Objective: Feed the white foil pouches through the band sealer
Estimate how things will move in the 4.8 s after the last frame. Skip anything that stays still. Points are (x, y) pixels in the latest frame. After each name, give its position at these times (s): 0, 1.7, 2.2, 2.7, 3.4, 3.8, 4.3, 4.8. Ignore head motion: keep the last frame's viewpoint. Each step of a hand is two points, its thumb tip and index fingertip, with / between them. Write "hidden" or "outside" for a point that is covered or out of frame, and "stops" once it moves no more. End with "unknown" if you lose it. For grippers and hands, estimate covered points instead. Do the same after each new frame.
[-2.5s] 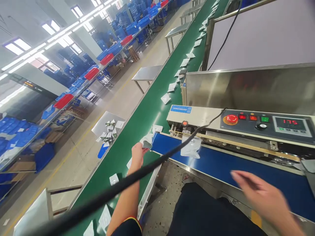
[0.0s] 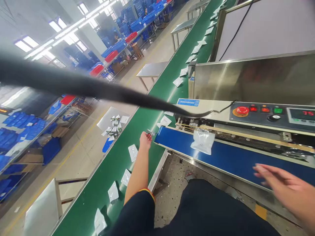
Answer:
white foil pouch: (149, 134) (205, 131) (205, 131) (205, 131) (205, 131) hidden hidden hidden
white foil pouch: hidden (148, 138) (145, 133) (161, 123) outside outside (236, 168) hidden
white foil pouch: hidden hidden hidden hidden hidden hidden (112, 231) (110, 219)
left hand: (148, 132)/(147, 133) (234, 144)/(232, 148) (143, 133)/(138, 134) (157, 129)/(156, 126) outside (297, 153)/(291, 163) (162, 157)/(165, 158) (127, 218)/(119, 223)
right hand: (253, 167)/(256, 167) (307, 167)/(307, 172) unknown

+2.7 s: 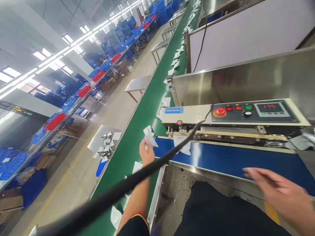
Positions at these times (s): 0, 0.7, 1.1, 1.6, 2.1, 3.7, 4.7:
white foil pouch: (150, 136) outside (307, 156) (228, 172) hidden hidden hidden
white foil pouch: hidden hidden hidden outside outside (252, 174) outside
white foil pouch: hidden hidden hidden (139, 168) hidden hidden outside
left hand: (149, 142)/(147, 139) outside/(309, 164) (276, 145)/(275, 155) (159, 172)/(162, 172) outside (223, 174)/(221, 183) outside

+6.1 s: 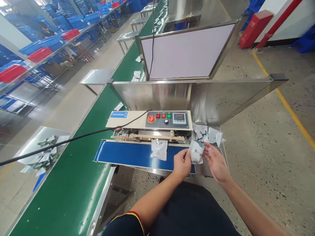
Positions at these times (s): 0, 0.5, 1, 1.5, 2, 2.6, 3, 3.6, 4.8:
white foil pouch: (196, 151) (193, 151) (165, 147) (165, 147) (165, 147) (165, 147) hidden hidden hidden
white foil pouch: hidden hidden (208, 138) (209, 136) (211, 152) (183, 149) (163, 147) (163, 147) hidden
white foil pouch: hidden hidden hidden hidden hidden hidden hidden (209, 152) (149, 146)
left hand: (191, 152)/(194, 152) (184, 145)/(187, 152) (184, 152)/(185, 150) (205, 145)/(206, 141) (204, 149)/(207, 151) (175, 142)/(176, 146) (176, 148)/(178, 147) (202, 145)/(201, 149) (205, 147)/(202, 141)
right hand: (206, 148)/(200, 144) (196, 147)/(198, 150) (208, 131)/(208, 134) (211, 128)/(211, 133) (219, 151)/(215, 156) (191, 141)/(192, 146) unknown

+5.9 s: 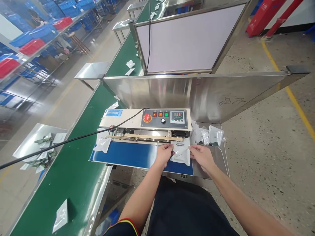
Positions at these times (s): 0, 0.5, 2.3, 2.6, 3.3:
white foil pouch: (181, 153) (156, 148) hidden hidden hidden
white foil pouch: (216, 135) (217, 133) (166, 146) stops
white foil pouch: hidden hidden (212, 135) (223, 133) (210, 151)
left hand: (177, 142)/(174, 146) (174, 149)/(174, 150) (198, 151)/(198, 152) (208, 148)/(207, 144) (198, 145)/(198, 154)
right hand: (187, 146)/(188, 148) (220, 139)/(221, 141) unknown

